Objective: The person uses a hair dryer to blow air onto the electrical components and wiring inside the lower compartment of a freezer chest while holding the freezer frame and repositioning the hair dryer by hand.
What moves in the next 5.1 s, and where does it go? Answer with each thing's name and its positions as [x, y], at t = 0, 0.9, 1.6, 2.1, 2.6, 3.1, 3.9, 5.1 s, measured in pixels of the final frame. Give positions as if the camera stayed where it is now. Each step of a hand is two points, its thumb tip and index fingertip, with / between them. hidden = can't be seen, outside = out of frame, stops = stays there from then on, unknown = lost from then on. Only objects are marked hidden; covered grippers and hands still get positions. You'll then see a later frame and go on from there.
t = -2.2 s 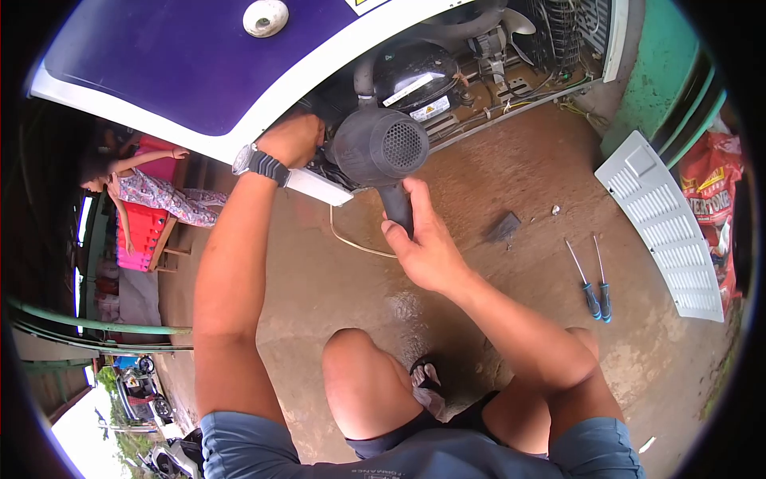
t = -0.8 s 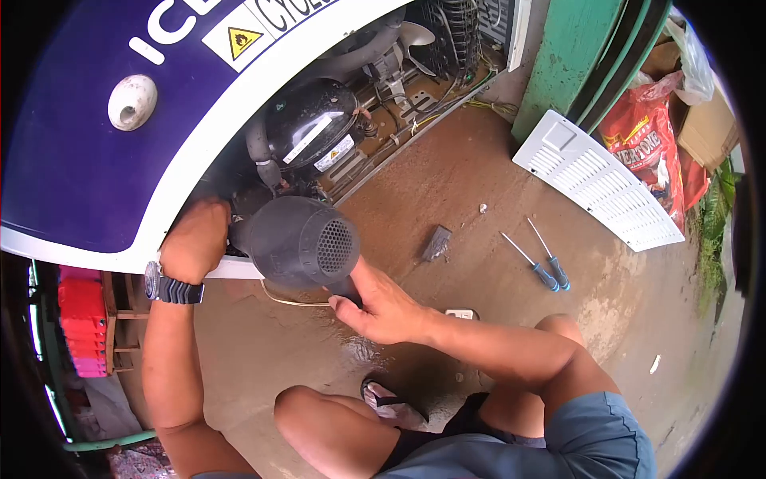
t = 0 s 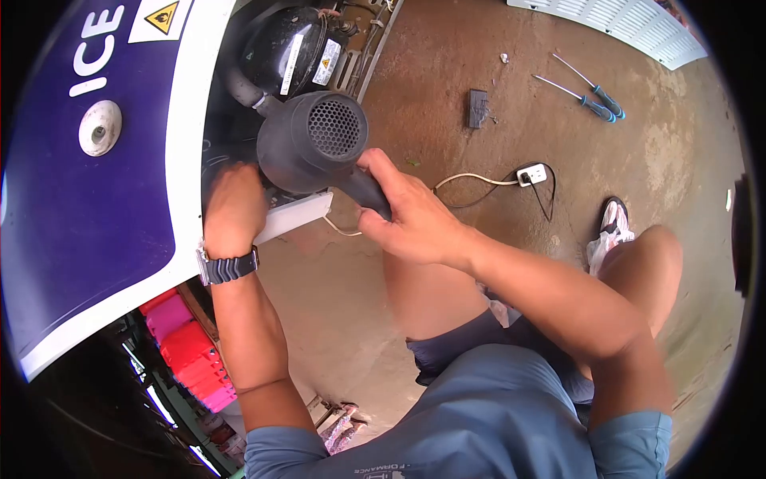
black hair dryer: [311, 144] [318, 133] [319, 141] [324, 133] [326, 129] [327, 118] [323, 132] [310, 163]
left hand: [249, 190]/[256, 178] [244, 192]/[252, 185] [243, 199]/[254, 181] [246, 193]/[254, 177] [249, 184]/[256, 167] [242, 192]/[247, 178] [153, 278]/[121, 328] [199, 214]/[140, 300]
right hand: [368, 219]/[352, 171] [368, 220]/[362, 169] [368, 216]/[361, 162] [372, 212]/[364, 158] [374, 210]/[365, 155] [371, 198]/[367, 149] [361, 207]/[354, 159] [342, 226]/[332, 170]

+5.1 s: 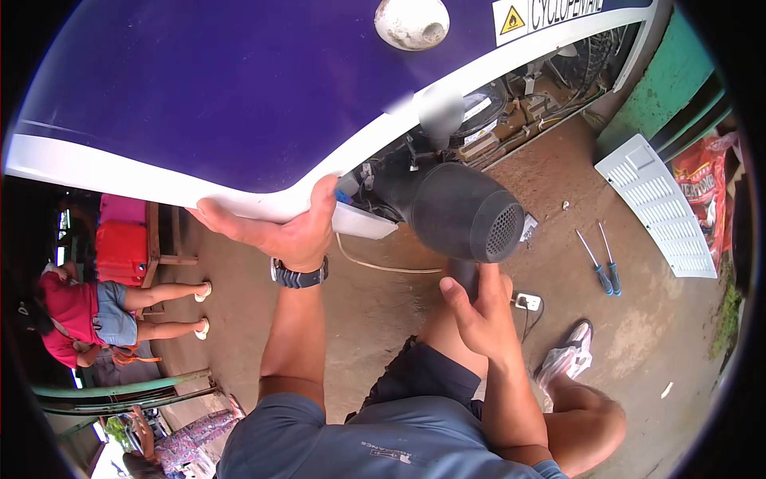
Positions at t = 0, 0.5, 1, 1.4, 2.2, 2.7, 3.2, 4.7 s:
black hair dryer: [457, 213] [468, 207] [457, 207] [452, 212] [451, 201] [423, 209] [417, 217] [412, 178]
left hand: [326, 171]/[190, 201] [331, 174]/[189, 201] [334, 178]/[194, 198] [332, 175]/[195, 193] [322, 167]/[195, 197] [327, 169]/[194, 192] [326, 180]/[196, 189] [354, 162]/[290, 166]
right hand: [450, 277]/[470, 231] [458, 271]/[470, 227] [453, 267]/[465, 222] [451, 276]/[461, 228] [445, 271]/[448, 232] [420, 278]/[427, 230] [415, 282]/[425, 231] [392, 232]/[402, 192]

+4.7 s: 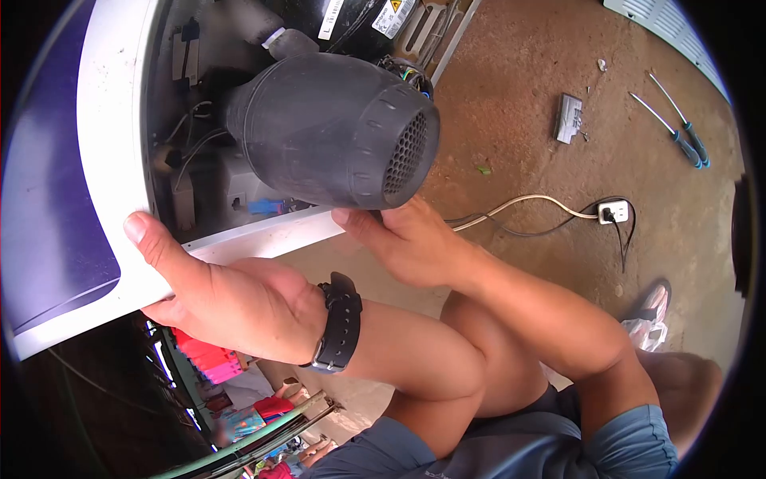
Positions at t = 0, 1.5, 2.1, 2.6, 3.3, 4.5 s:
black hair dryer: [330, 132] [321, 129] [327, 86] [305, 110] [276, 117] [340, 143]
left hand: [132, 212]/[144, 237] [147, 288]/[161, 259] [149, 305]/[153, 273] [149, 300]/[154, 268] [157, 264]/[186, 261] [133, 311]/[159, 248]
right hand: [344, 223]/[329, 159] [345, 244]/[329, 166] [318, 205]/[314, 153] [310, 195]/[308, 148] [292, 208]/[291, 142] [321, 224]/[316, 198]

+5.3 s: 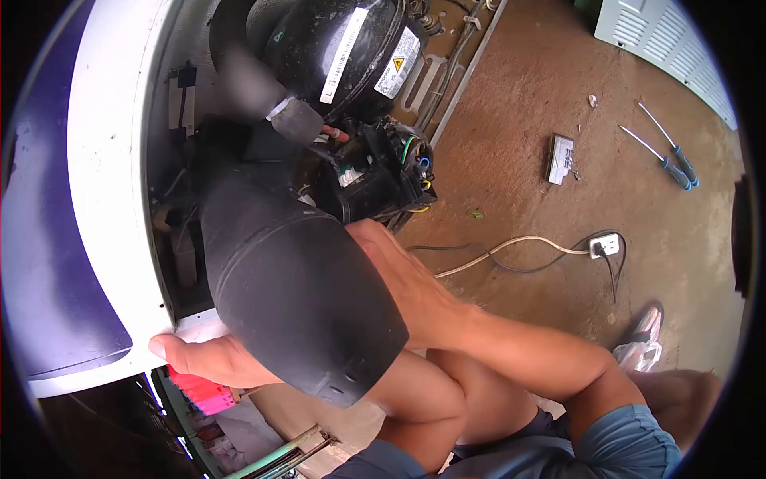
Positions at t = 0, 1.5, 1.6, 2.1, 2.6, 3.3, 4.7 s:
black hair dryer: [299, 287] [269, 281] [288, 289] [311, 293] [283, 292] [305, 264] [267, 243]
left hand: [148, 333]/[151, 307] [154, 320]/[151, 298] [153, 324]/[151, 303] [151, 331]/[154, 308] [159, 321]/[160, 299] [154, 320]/[161, 308] [157, 311]/[170, 300]
right hand: [351, 289]/[328, 245] [327, 295]/[310, 242] [331, 302]/[318, 250] [342, 322]/[339, 269] [346, 307]/[327, 258] [352, 296]/[341, 241] [320, 276]/[306, 211]

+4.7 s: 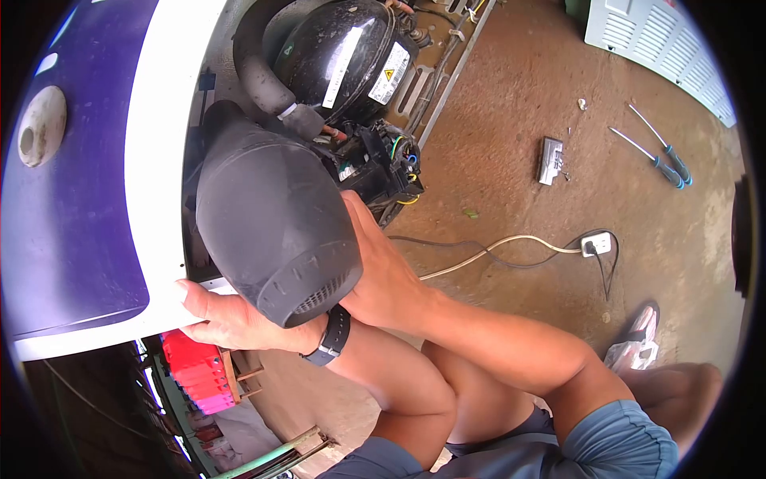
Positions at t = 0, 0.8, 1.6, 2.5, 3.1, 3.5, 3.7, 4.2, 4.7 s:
black hair dryer: [275, 222] [274, 171] [263, 175] [242, 186] [244, 185] [244, 182] [243, 185] [243, 194] [244, 176]
left hand: [175, 276]/[184, 274] [179, 281]/[173, 291] [214, 269]/[190, 294] [247, 257]/[198, 286] [249, 251]/[198, 279] [249, 248]/[198, 282] [252, 245]/[197, 280] [250, 243]/[197, 280] [276, 304]/[261, 284]
right hand: [319, 254]/[309, 194] [290, 240]/[287, 178] [282, 239]/[274, 180] [278, 241]/[282, 177] [285, 237]/[281, 175] [286, 236]/[280, 181] [287, 239]/[281, 180] [290, 243]/[280, 188] [281, 239]/[269, 190]

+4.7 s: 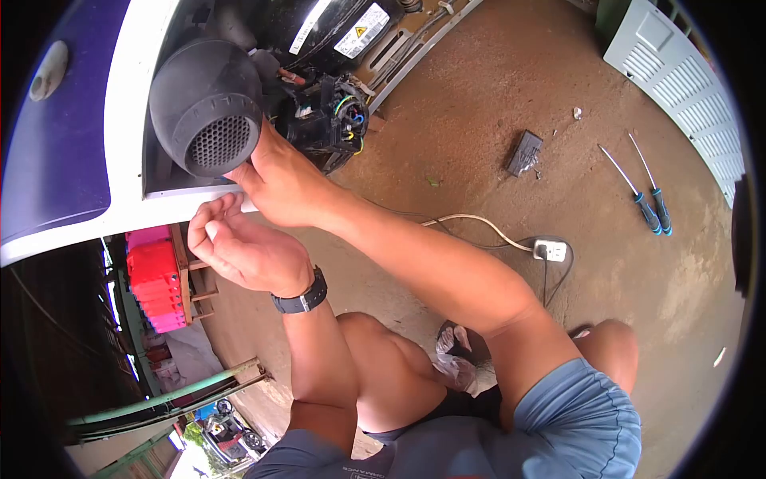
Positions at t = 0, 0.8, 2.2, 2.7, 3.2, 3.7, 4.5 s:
black hair dryer: [206, 108] [246, 100] [261, 89] [260, 92] stops
left hand: [209, 224]/[202, 205] [392, 205]/[391, 200] [376, 248]/[376, 256] [375, 243]/[379, 242] [378, 218]/[383, 210] [330, 221]/[329, 209] [256, 200]/[226, 198]
right hand: [226, 167]/[225, 123] [224, 169]/[231, 138] [255, 169]/[260, 140] [264, 179]/[263, 129] [269, 187]/[267, 141] [262, 182]/[260, 133] [258, 182]/[254, 136]

